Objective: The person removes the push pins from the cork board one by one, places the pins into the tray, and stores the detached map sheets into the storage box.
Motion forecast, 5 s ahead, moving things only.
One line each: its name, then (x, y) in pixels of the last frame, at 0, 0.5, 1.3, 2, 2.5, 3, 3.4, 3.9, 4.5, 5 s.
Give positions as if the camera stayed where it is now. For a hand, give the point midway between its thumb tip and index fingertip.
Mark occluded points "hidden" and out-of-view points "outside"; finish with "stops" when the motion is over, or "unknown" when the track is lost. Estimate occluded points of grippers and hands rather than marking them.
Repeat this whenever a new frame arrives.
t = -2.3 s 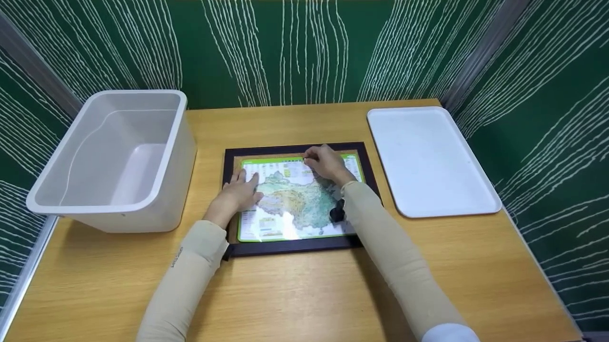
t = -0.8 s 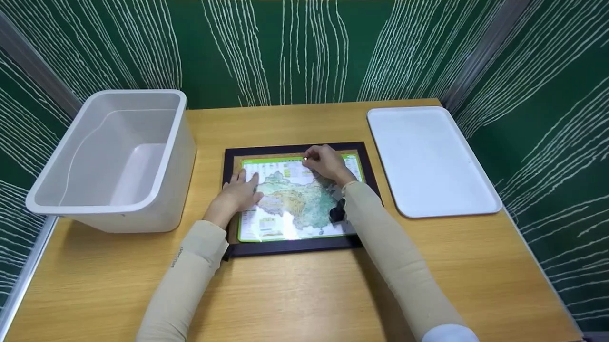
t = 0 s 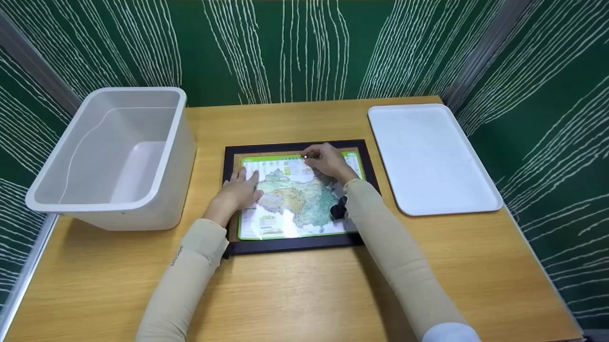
small metal push pin: (305, 157) (304, 156) (305, 158) (316, 152) (354, 146) (392, 147) (406, 150) (412, 156) stops
right hand: (315, 157) (316, 158) (317, 159) (329, 151) (365, 145) (403, 146) (417, 148) (424, 155) stops

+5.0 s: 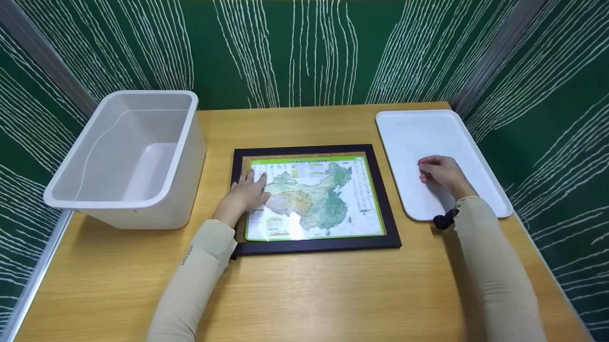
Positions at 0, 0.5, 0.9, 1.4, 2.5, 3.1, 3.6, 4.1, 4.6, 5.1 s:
right hand: (431, 163) (431, 162) (431, 163) (431, 163) (434, 157) (435, 155) (416, 157) (388, 169) stops

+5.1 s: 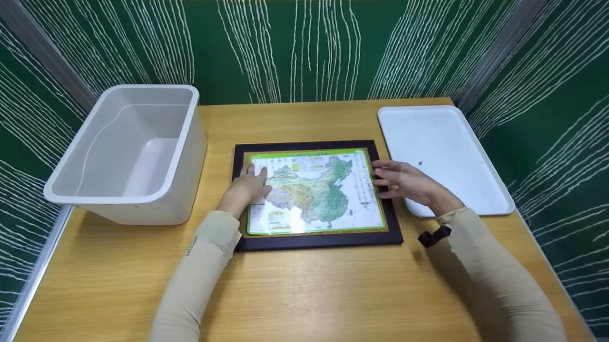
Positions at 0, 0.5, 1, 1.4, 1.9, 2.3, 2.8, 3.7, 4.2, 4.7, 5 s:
right hand: (387, 166) (387, 166) (388, 166) (389, 166) (389, 164) (390, 163) (390, 164) (385, 173) (384, 175) stops

